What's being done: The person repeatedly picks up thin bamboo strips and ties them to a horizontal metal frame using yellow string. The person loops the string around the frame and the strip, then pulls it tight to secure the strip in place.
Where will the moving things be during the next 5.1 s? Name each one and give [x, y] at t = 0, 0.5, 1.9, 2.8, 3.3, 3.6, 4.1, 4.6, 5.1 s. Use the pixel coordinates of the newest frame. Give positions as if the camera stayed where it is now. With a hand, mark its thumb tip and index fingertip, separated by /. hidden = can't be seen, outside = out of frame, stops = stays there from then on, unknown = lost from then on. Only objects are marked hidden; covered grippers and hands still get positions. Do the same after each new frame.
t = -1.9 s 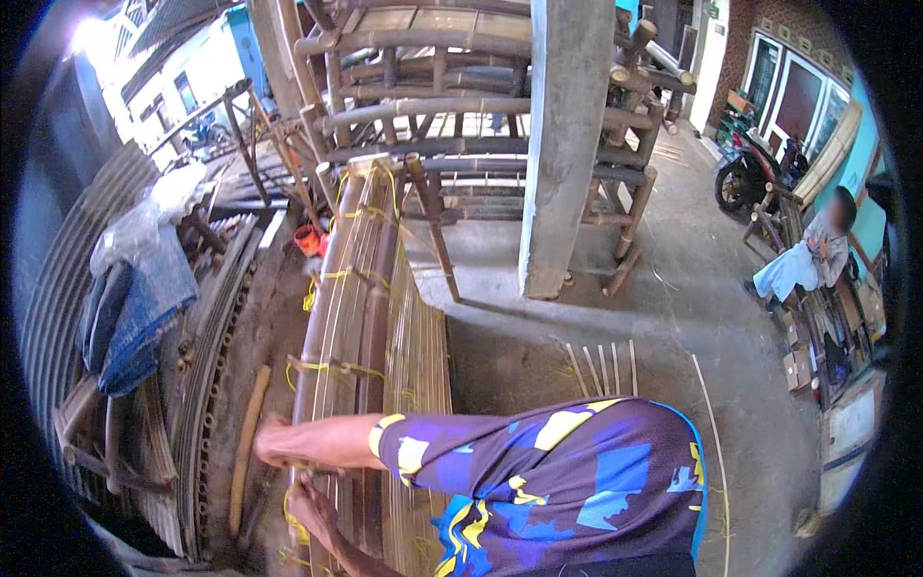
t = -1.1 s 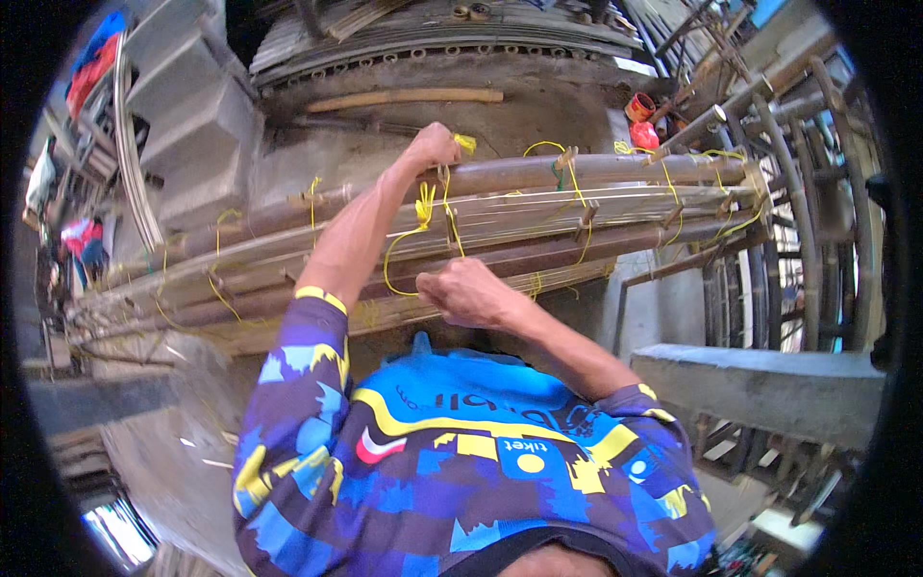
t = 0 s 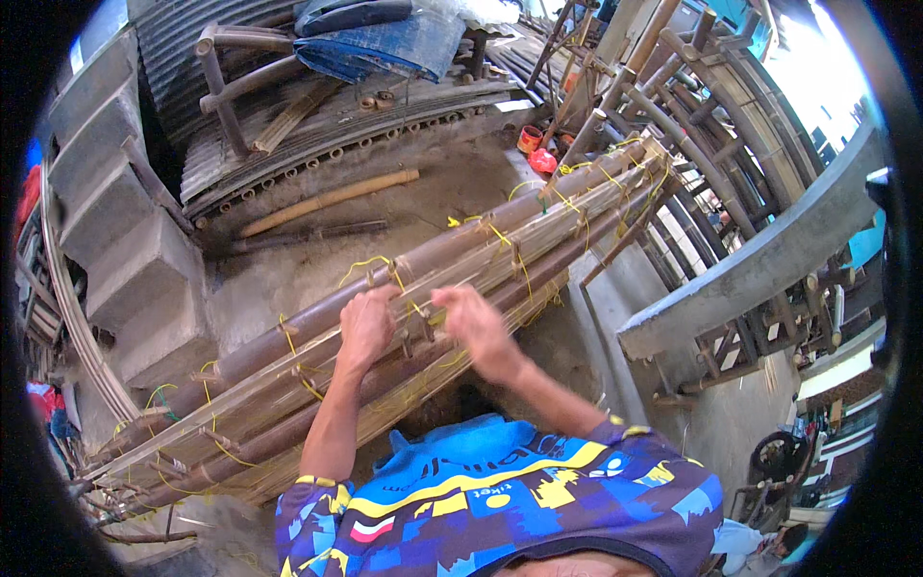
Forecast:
yellow string: [404, 293] [389, 309] [407, 253] [405, 271] stops
yellow string: [296, 358] [296, 358] [296, 358] [265, 309] [274, 397] [287, 302] [326, 321] [379, 332] [254, 382]
left hand: [399, 307]/[390, 301] [393, 281]/[383, 289] [217, 172]/[221, 171] [307, 325]/[299, 336] [297, 311]/[296, 316] [313, 263]/[316, 264] [297, 269]/[295, 280] [133, 229]/[129, 236] [296, 365]/[301, 356]
right hand: [443, 316]/[441, 326] [360, 242]/[377, 252] [525, 404]/[515, 395] [272, 273]/[281, 270] [307, 392]/[309, 390] [291, 351]/[295, 365] [358, 336]/[349, 335] [402, 321]/[402, 299] [315, 359]/[308, 339]

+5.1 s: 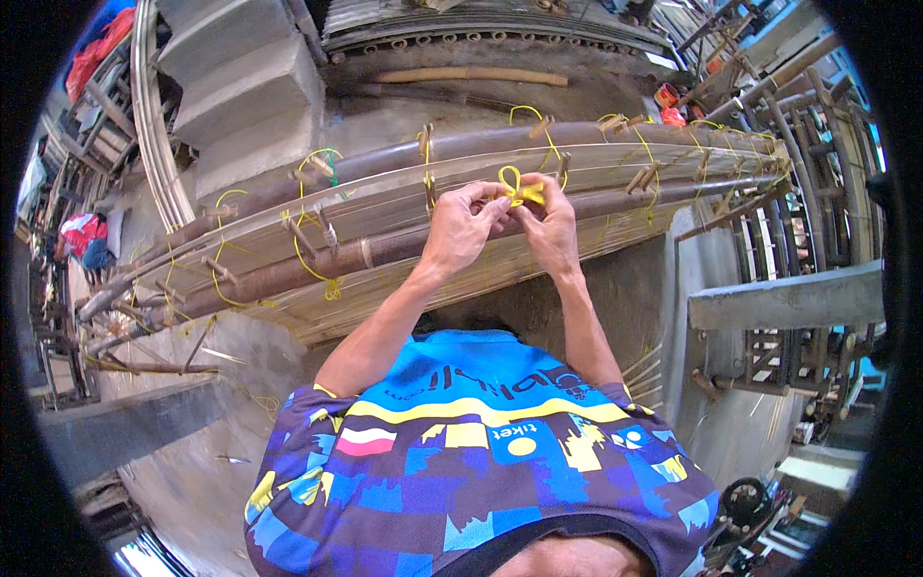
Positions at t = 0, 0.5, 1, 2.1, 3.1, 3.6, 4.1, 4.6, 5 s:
yellow string: [522, 190] [539, 228] [519, 263] [338, 292] hidden hidden hidden hidden hidden
yellow string: [219, 252] [219, 252] [219, 252] [219, 252] [219, 252] [284, 211] [274, 126] [255, 142] [280, 231]
left hand: [504, 204]/[506, 197] [515, 235]/[511, 240] [489, 275]/[486, 276] [214, 374]/[222, 368] [135, 246]/[143, 210] [227, 188]/[226, 185] [241, 187]/[239, 186] [233, 179]/[233, 182] [229, 179]/[227, 192]
right hand: [518, 206]/[518, 182] [539, 192]/[547, 172] [716, 171]/[716, 169] [203, 368]/[206, 365] [202, 260]/[209, 254] [241, 238]/[256, 228] [179, 156]/[195, 167] [232, 135]/[240, 136] [180, 234]/[183, 231]

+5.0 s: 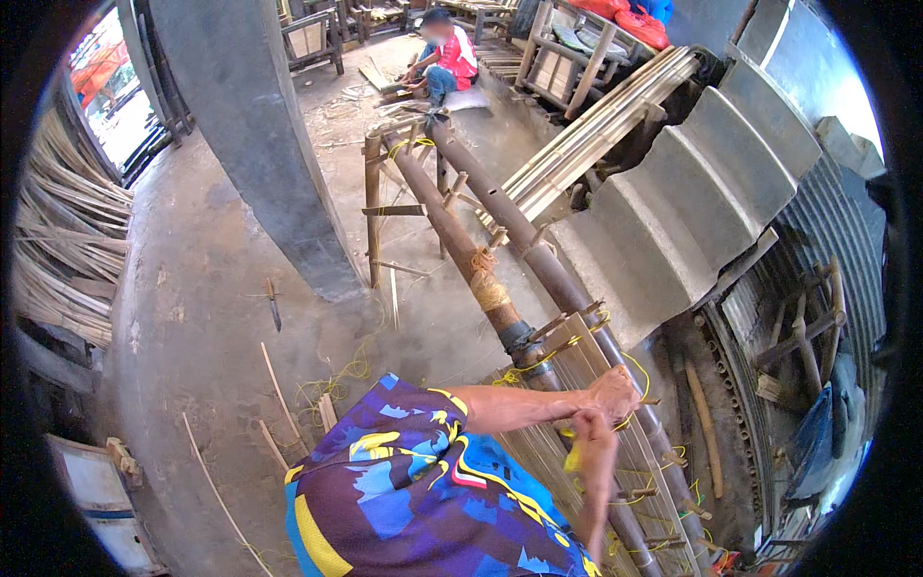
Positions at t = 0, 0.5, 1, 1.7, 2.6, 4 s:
yellow string: [580, 450] [562, 468] [564, 465] [619, 414] [561, 444] [489, 401]
left hand: [630, 410]/[619, 406] [650, 394]/[645, 392] [649, 388]/[646, 386] [652, 380]/[648, 376] [491, 379]/[480, 375] [447, 389]/[458, 389]
right hand: [606, 414]/[607, 413] [574, 431]/[572, 429] [585, 427]/[582, 430] [549, 435]/[551, 434] [458, 411]/[456, 399] [478, 386]/[481, 388]

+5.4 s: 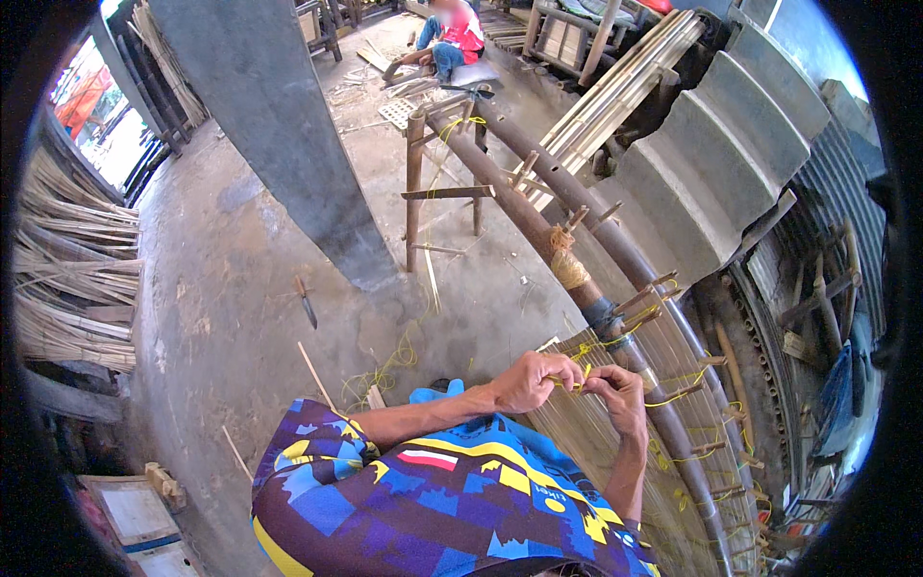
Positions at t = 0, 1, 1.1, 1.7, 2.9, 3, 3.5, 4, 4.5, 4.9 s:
yellow string: [577, 379] [484, 382] [484, 391] [666, 395] [696, 369] stops
yellow string: [613, 340] [613, 340] [613, 340] [613, 340] [613, 340] [613, 340] [613, 340] [644, 309] [706, 264] [645, 241]
left hand: [546, 381]/[567, 385] [379, 359]/[381, 362] [369, 364]/[370, 368] [467, 340]/[467, 329] [598, 260]/[635, 260] [602, 258]/[630, 260] [652, 279]/[657, 274] [645, 291]/[648, 284] [654, 317]/[647, 310] [655, 294]/[657, 299]
right hand: [587, 382]/[586, 382] [611, 341]/[614, 340] [597, 341]/[601, 341] [532, 351]/[532, 344] [579, 347]/[564, 362] [589, 356]/[584, 363] [677, 374]/[673, 375] [624, 334]/[624, 347] [721, 201]/[715, 222] [701, 251]/[694, 258]

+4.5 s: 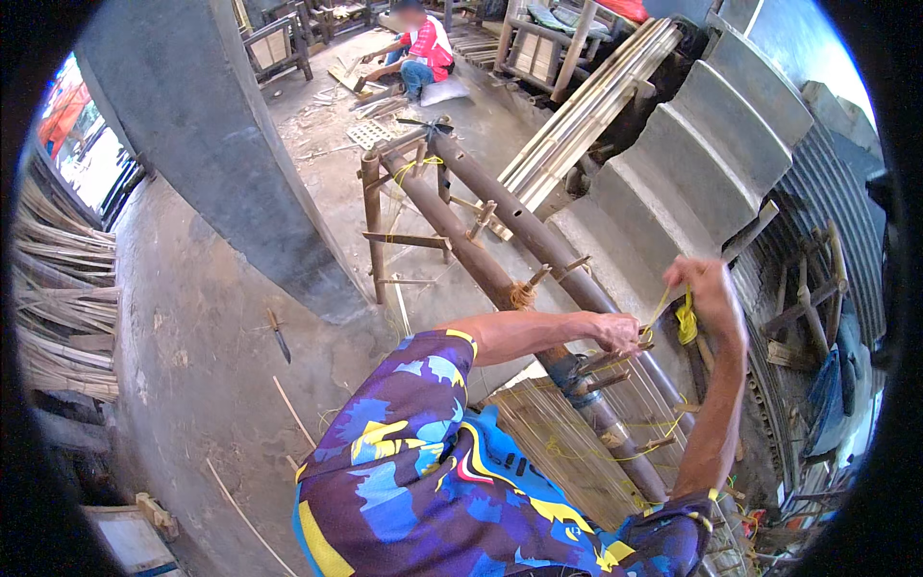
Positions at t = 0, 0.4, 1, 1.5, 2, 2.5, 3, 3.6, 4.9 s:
yellow string: [678, 314] [619, 288] [641, 339] [656, 368] [460, 393] [445, 454] [543, 376] [579, 281] [579, 281]
left hand: [626, 361]/[619, 353] [626, 340]/[629, 343] [671, 285]/[655, 289] [660, 329]/[659, 322] [275, 402]/[291, 423] [185, 524]/[187, 519] [450, 442]/[455, 443] [443, 435]/[438, 403] [699, 357]/[699, 345]
right hand: [696, 251]/[689, 271] [674, 296]/[667, 303] [547, 389]/[553, 388] [707, 396]/[684, 396] [675, 311]/[673, 266] [495, 446]/[494, 443] [402, 502]/[397, 494] [642, 429]/[641, 428] [688, 419]/[684, 426]

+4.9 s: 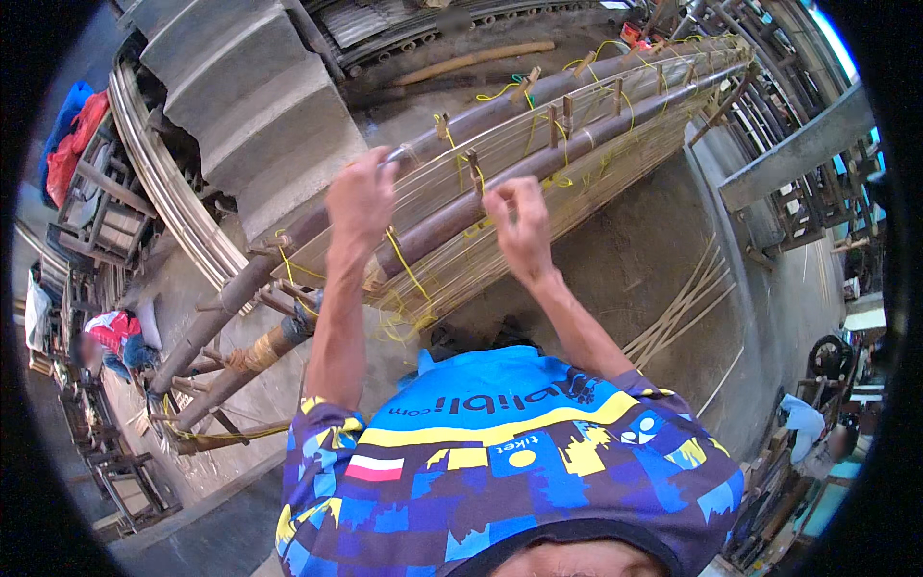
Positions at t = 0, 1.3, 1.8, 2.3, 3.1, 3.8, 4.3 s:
yellow string: [469, 166] [429, 182] [437, 190] stops
yellow string: hidden [537, 152] [450, 138] [482, 137] [544, 167] [627, 127] [553, 91]
left hand: [396, 162]/[387, 156] [407, 131]/[399, 138] [509, 141]/[501, 144] [527, 127]/[518, 132] [607, 129]/[601, 128] [577, 131]/[571, 130] [563, 116]/[553, 126]
right hand: [463, 207]/[476, 207] [487, 233]/[488, 226] [456, 90]/[446, 94] [529, 186]/[532, 188] [646, 235]/[651, 224] [617, 45]/[611, 63] [546, 47]/[554, 55]

